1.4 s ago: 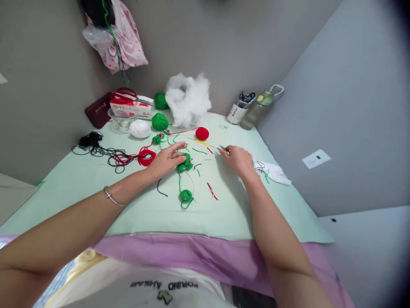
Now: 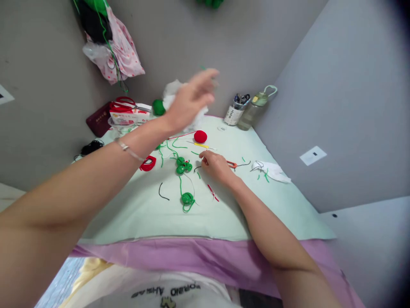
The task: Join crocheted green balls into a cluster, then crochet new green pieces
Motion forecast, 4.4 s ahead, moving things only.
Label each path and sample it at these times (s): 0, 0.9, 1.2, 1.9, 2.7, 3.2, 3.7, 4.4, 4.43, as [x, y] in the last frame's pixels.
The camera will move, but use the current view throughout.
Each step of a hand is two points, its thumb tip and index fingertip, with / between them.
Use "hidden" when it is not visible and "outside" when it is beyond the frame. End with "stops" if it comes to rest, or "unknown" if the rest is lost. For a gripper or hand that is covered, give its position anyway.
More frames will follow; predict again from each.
small green yarn ball: [155, 147] [155, 147] [159, 144] [172, 138] [192, 149] stops
tiny red and green crocheted piece: [159, 142] [159, 142] [159, 142] [159, 142] [159, 142] [163, 138] [186, 141] [183, 160] [184, 160]
needle with white thread: hidden hidden hidden [204, 159] [220, 141] [213, 147] [201, 147] [195, 158] [194, 158]
left hand: [211, 99]/[220, 86] [160, 141]/[159, 142] [160, 153]/[164, 153] [172, 119]/[168, 120] [195, 129]/[196, 125] [159, 143]/[161, 141] [186, 143]/[183, 141] [187, 152]/[188, 149] [189, 154]/[189, 152]
right hand: [205, 162]/[198, 159] [206, 161]/[201, 163] [205, 161]/[200, 163] [203, 156]/[201, 158] [222, 139]/[221, 142] [215, 142]/[214, 145] [204, 149]/[203, 151] [196, 156]/[196, 160] [196, 156]/[196, 160]

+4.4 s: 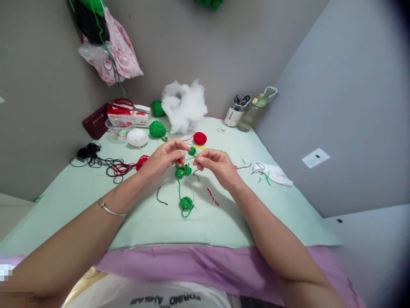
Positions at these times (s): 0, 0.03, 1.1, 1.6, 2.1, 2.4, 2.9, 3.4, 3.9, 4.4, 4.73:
tiny red and green crocheted piece: [182, 163] [183, 163] [185, 163] [189, 166] [195, 169] [189, 167] [189, 165] [190, 169] [191, 169] [192, 170] hidden
left hand: [187, 154]/[187, 151] [189, 156]/[189, 154] [191, 154]/[190, 157] [192, 153]/[189, 167] [197, 160]/[197, 161] [191, 160]/[199, 157] [189, 158]/[194, 148] [195, 160]/[194, 158] [197, 167]/[201, 174] [195, 157]/[199, 164] [194, 158]/[195, 161]
right hand: [196, 158]/[196, 162] [196, 158]/[196, 162] [191, 162]/[193, 164] [202, 150]/[206, 151] [199, 155]/[202, 155] [200, 157]/[197, 160] [201, 153]/[200, 155] [200, 154]/[202, 159] [199, 158]/[196, 163] [196, 159]/[193, 162] [197, 157]/[195, 158]

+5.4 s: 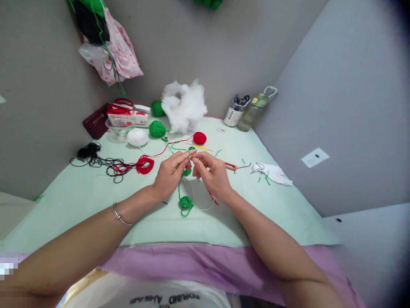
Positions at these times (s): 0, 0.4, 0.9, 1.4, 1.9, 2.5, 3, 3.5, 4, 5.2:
tiny red and green crocheted piece: hidden hidden hidden hidden hidden hidden hidden [186, 164] [185, 163] [195, 165]
needle with white thread: [191, 157] [191, 158] [191, 157] [193, 157] [194, 156] [196, 156] [195, 157] [192, 158] [192, 158] [200, 154]
left hand: [190, 159]/[199, 153] [190, 160]/[199, 154] [188, 161]/[196, 165] [191, 162]/[198, 153] [190, 163]/[199, 154] [188, 164]/[198, 157] [188, 164]/[198, 163] [191, 158]/[191, 158] [188, 158]/[186, 161] [196, 170]/[194, 160]
right hand: [194, 160]/[190, 162] [195, 161]/[191, 162] [195, 160]/[190, 161] [196, 159]/[191, 162] [196, 159]/[193, 162] [195, 159]/[194, 162] [195, 158]/[195, 162] [195, 161]/[192, 164] [196, 159]/[194, 165] [200, 152]/[203, 154]

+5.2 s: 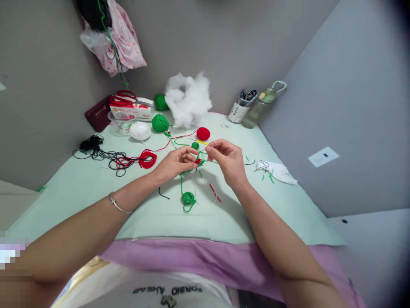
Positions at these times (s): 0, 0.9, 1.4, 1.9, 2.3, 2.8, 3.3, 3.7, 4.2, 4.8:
green crocheted cluster: [186, 170] [186, 165] [194, 152] [201, 154] [200, 167] [197, 152] [202, 162] [199, 170] [192, 193] [192, 192]
tiny red and green crocheted piece: [199, 161] [204, 168] [204, 166] [205, 164] [203, 167] [202, 170] [206, 165] [209, 161] [207, 162] [206, 162]
needle with white thread: [205, 150] [207, 151] [205, 193] [205, 193] [205, 193] [205, 193] [205, 193] [205, 192] hidden hidden
left hand: [200, 166]/[198, 155] [182, 167]/[189, 162] [193, 153]/[192, 151] [195, 158]/[196, 150] [201, 164]/[200, 166] [192, 148]/[191, 150] [200, 162]/[203, 153] [202, 171]/[207, 164] [200, 159]/[202, 162] [194, 196]/[209, 201]
right hand: [205, 147]/[208, 149] [205, 149]/[201, 144] [193, 161]/[198, 156] [205, 147]/[211, 160] [205, 145]/[212, 162] [197, 155]/[210, 165] [206, 151]/[208, 161] [210, 145]/[210, 158] [209, 145]/[204, 151] [207, 148]/[205, 153]

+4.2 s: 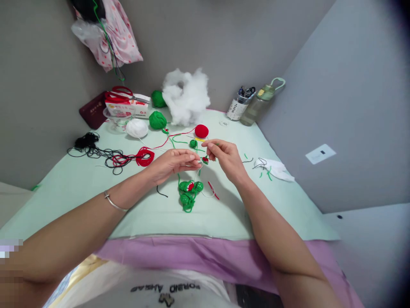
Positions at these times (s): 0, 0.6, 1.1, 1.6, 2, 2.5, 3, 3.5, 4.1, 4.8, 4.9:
green crocheted cluster: [190, 191] [191, 190] [191, 162] [191, 164] [193, 161] [192, 161] [193, 161] [193, 161] [193, 161] [189, 157] [189, 158]
needle with white thread: hidden hidden [200, 181] [202, 183] [203, 189] stops
left hand: [198, 156]/[200, 159] [192, 193]/[207, 198] [197, 156]/[195, 159] [200, 156]/[201, 159] [196, 153]/[199, 156] [196, 158]/[201, 155] [196, 158]/[202, 153] [197, 159]/[203, 154] [198, 159]/[203, 153] [193, 148]/[197, 149] [193, 148]/[196, 151]
right hand: [207, 142]/[203, 148] [205, 145]/[203, 150] [206, 141]/[203, 152] [206, 143]/[209, 150] [201, 148]/[203, 155] [213, 138]/[213, 138] [203, 147]/[205, 149] [201, 149]/[203, 150] [202, 150]/[201, 151] [202, 153]/[197, 154] [202, 153]/[196, 155]

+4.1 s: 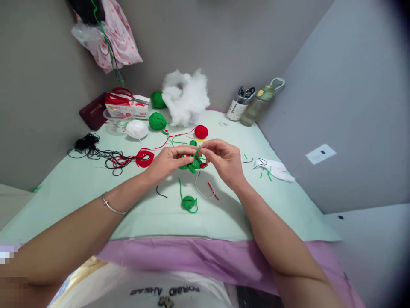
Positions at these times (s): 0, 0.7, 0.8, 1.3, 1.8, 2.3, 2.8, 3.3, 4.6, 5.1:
green crocheted cluster: [192, 162] [189, 158] [188, 159] [188, 160] [189, 163] [187, 162] [181, 158] [182, 171] [187, 170] [186, 171]
tiny red and green crocheted piece: [204, 164] hidden hidden hidden hidden [200, 157] [190, 160] hidden hidden hidden
left hand: [197, 160]/[202, 153] [193, 149]/[196, 150] [193, 149]/[195, 152] [192, 151]/[192, 152] [195, 153]/[193, 157] [194, 150]/[192, 156] [187, 141]/[185, 148] [198, 156]/[190, 159] [197, 162]/[196, 164] [198, 160]/[194, 164]
right hand: [202, 151]/[201, 152] [202, 154]/[196, 155] [201, 154]/[196, 156] [198, 155]/[195, 157] [207, 146]/[199, 148] [201, 153]/[200, 154] [207, 153]/[207, 156] [189, 164]/[189, 166] [206, 148]/[207, 152] [195, 154]/[197, 159]

